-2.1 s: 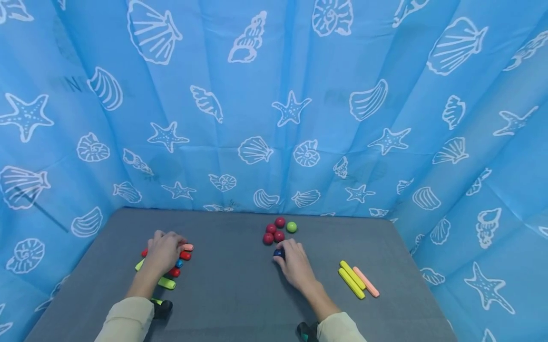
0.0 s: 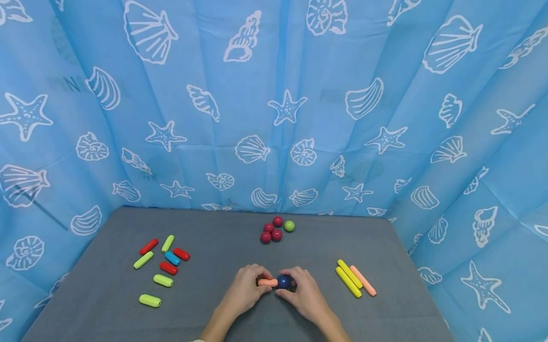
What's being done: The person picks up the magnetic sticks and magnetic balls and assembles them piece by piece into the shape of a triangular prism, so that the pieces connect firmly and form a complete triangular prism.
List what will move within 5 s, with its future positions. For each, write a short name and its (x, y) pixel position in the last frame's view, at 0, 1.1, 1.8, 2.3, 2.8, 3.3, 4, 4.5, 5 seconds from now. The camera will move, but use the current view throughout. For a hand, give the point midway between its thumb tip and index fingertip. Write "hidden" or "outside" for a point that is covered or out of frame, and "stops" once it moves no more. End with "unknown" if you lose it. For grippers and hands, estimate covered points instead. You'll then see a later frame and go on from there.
dark red magnetic ball: (265, 237) (265, 236) (249, 259) (251, 278) stops
short red magnetic stick: (181, 254) (181, 254) (181, 254) (181, 254) (181, 254) (181, 254) (199, 243) (247, 247) (261, 259)
left hand: (278, 285) (271, 237) (259, 262) (261, 283) (253, 274) (191, 249) (207, 243) (255, 248) (269, 259)

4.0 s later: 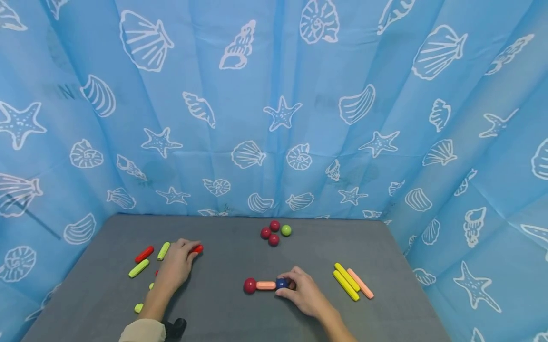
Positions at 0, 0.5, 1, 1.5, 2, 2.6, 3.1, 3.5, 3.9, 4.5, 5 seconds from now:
dark blue magnetic ball: (282, 284) (282, 285) (282, 285) (282, 286) (277, 286) (274, 297) (271, 303) (265, 307) (256, 297) (243, 284) (244, 285)
short peach magnetic stick: (265, 285) (265, 285) (265, 285) (267, 286) (262, 287) (259, 292) (258, 294) (256, 292) (255, 283) (251, 270) (251, 270)
dark red magnetic ball: (250, 285) (250, 285) (250, 285) (247, 284) (243, 284) (242, 284) (242, 282) (246, 277) (254, 268) (258, 257) (259, 257)
short red magnetic stick: (196, 249) (244, 252) (258, 264) (255, 270) (250, 271) (253, 274) (256, 274) (260, 273) (268, 273) (268, 267) (269, 267)
dark red magnetic ball: (273, 240) (273, 240) (273, 240) (273, 240) (273, 240) (276, 251) (272, 265) (275, 267) (284, 276) stops
left hand: (204, 249) (252, 253) (266, 264) (263, 274) (258, 279) (255, 281) (256, 281) (256, 273) (262, 291) (241, 273) (176, 261)
right hand: (282, 286) (282, 287) (283, 287) (281, 289) (279, 252) (277, 253) (276, 266) (276, 267) (284, 279) stops

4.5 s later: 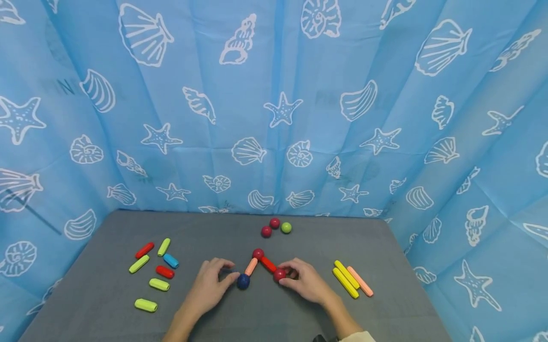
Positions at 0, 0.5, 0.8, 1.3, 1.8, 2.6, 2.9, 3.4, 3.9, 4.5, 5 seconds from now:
short blue magnetic stick: (170, 260) (172, 261) (182, 255) (248, 262) (267, 277) (263, 278) stops
short red magnetic stick: (164, 272) (164, 272) (164, 272) (164, 272) (164, 272) (164, 272) (164, 272) (168, 271) (171, 271) (220, 254) (245, 271)
left hand: (241, 270) (176, 258) (187, 257) (254, 263) (273, 277) (255, 281) (258, 280) (200, 259) (176, 267) (228, 258) (255, 274)

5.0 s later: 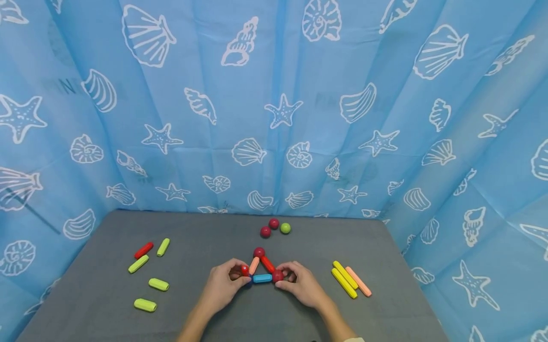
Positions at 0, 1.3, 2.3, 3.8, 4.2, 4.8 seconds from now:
dark red magnetic ball: (259, 253) (259, 253) hidden (283, 278) stops
short red magnetic stick: (245, 271) (246, 273) (247, 275) (262, 251) stops
green magnetic ball: (285, 228) (285, 231) (248, 264) (264, 240) stops
short lime green magnetic stick: (163, 247) (163, 247) (163, 247) hidden (168, 244) (243, 261)
left hand: (255, 274) (256, 278) (256, 277) (194, 238) (172, 241) (250, 262)
right hand: (282, 277) (289, 232) (253, 261) (285, 279) stops

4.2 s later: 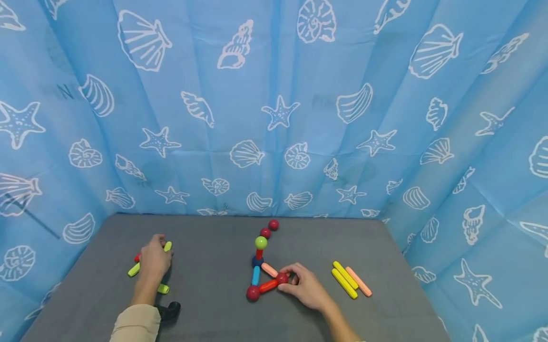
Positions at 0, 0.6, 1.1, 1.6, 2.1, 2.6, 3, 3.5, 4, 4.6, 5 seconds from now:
dark blue magnetic ball: (258, 261) (258, 261) (258, 261) (265, 259) (270, 256) (270, 256) (270, 256) (270, 256) (264, 265) hidden hidden
short peach magnetic stick: (269, 270) (269, 270) (269, 270) (276, 266) (282, 263) (282, 263) (282, 263) (282, 263) (277, 265) (260, 260) (261, 260)
dark red magnetic ball: (283, 278) (283, 278) (282, 278) (291, 275) (296, 270) (296, 270) (296, 270) (296, 270) (290, 266) (267, 250) (266, 248)
short red magnetic stick: (268, 286) (268, 286) (268, 286) (276, 282) (283, 278) (283, 278) (283, 278) (283, 278) (286, 277) (274, 261) (274, 259)
dark red magnetic ball: (253, 294) (253, 294) (259, 292) (262, 291) (269, 287) (269, 287) (269, 287) (269, 287) (275, 296) (280, 283) (283, 276)
short blue magnetic stick: (256, 276) (256, 276) (256, 276) (265, 269) (271, 266) (271, 266) (271, 266) (269, 272) stops
short red magnetic stick: (259, 254) (259, 254) (259, 254) (267, 251) (272, 248) (272, 248) (272, 248) (272, 248) (263, 257) (251, 268) (253, 267)
green magnetic ball: (261, 242) (261, 242) (261, 242) (270, 240) (274, 237) (274, 237) (274, 237) (274, 237) (263, 245) (249, 258) (253, 256)
short lime green magnetic stick: (167, 247) (242, 263) (255, 280) (265, 282) (272, 278) (272, 278) (272, 278) (274, 283) (275, 288) (283, 270) (283, 269)
dark red magnetic ball: (265, 233) (265, 233) (265, 233) (265, 233) (265, 232) (259, 231) (259, 249) (269, 266) (276, 277) (283, 260) (284, 259)
left hand: (172, 244) (249, 264) (264, 282) (261, 272) (270, 233) (267, 231) (266, 250) (277, 264) (265, 257) (259, 272) (260, 271)
right hand: (285, 280) (285, 279) (286, 279) (294, 277) (300, 274) (300, 274) (297, 269) (297, 269) (296, 278) (286, 275) (303, 265)

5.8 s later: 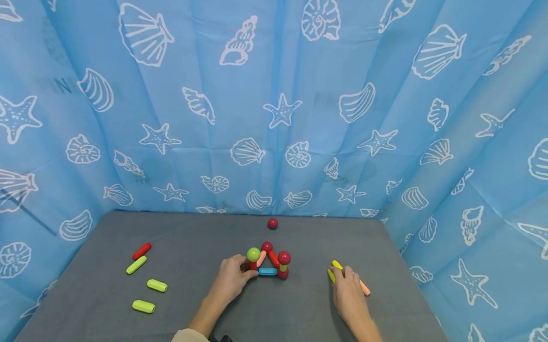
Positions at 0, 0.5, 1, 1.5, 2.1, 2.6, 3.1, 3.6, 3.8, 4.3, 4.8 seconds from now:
long yellow magnetic stick: (332, 276) (303, 274) (302, 238) (268, 251) (267, 260) (271, 264) stops
short lime green magnetic stick: (157, 285) (157, 285) (157, 285) (157, 285) (157, 285) (157, 285) (157, 284) (158, 283) (173, 272) (253, 243) (271, 253)
left hand: (261, 270) (260, 270) (261, 269) (262, 270) (262, 269) (262, 270) (200, 259) (168, 283) (182, 274) (259, 246) (279, 256)
right hand: (337, 278) (307, 272) (305, 237) (270, 252) (270, 260) (282, 270) stops

